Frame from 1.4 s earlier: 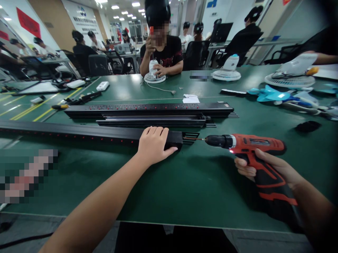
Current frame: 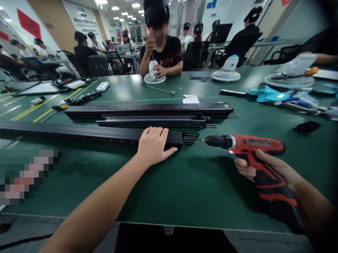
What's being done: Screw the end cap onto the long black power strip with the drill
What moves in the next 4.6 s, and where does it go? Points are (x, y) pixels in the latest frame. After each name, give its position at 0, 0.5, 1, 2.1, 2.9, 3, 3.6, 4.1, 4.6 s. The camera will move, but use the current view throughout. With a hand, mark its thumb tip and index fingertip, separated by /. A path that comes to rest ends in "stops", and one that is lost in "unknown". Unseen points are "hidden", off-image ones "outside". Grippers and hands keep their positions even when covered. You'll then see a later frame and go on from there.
right hand: (254, 150)/(245, 161) (254, 151)/(244, 159) (254, 151)/(243, 159) (256, 147)/(236, 152) (252, 151)/(240, 159) (251, 151)/(239, 158) (258, 153)/(240, 161) (255, 152)/(245, 160) (254, 151)/(244, 162)

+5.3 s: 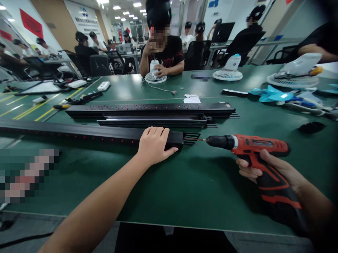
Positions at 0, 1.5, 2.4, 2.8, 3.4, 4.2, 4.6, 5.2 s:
right hand: (259, 152)/(246, 161) (255, 154)/(246, 157) (255, 156)/(247, 159) (255, 154)/(242, 156) (256, 154)/(242, 154) (256, 153)/(248, 163) (257, 153)/(248, 162) (257, 153)/(245, 158)

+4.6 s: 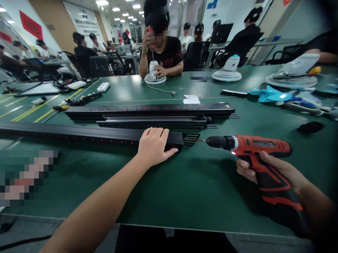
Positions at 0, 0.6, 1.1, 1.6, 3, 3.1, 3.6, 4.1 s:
right hand: (257, 154)/(249, 162) (257, 153)/(245, 159) (258, 154)/(243, 158) (258, 152)/(242, 155) (261, 151)/(244, 159) (261, 152)/(242, 155) (261, 154)/(245, 157) (261, 152)/(250, 163)

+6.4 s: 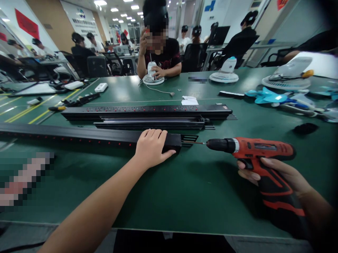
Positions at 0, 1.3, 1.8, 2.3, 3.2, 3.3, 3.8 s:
red and black cordless drill: hidden (263, 163) (265, 162) (262, 161) (267, 161) (268, 162) (270, 162)
left hand: (174, 150)/(166, 134) (174, 150)/(167, 134) (174, 150)/(167, 134) (176, 150)/(169, 131) (181, 141)/(181, 141) (181, 140)/(181, 141) (189, 150)/(188, 154)

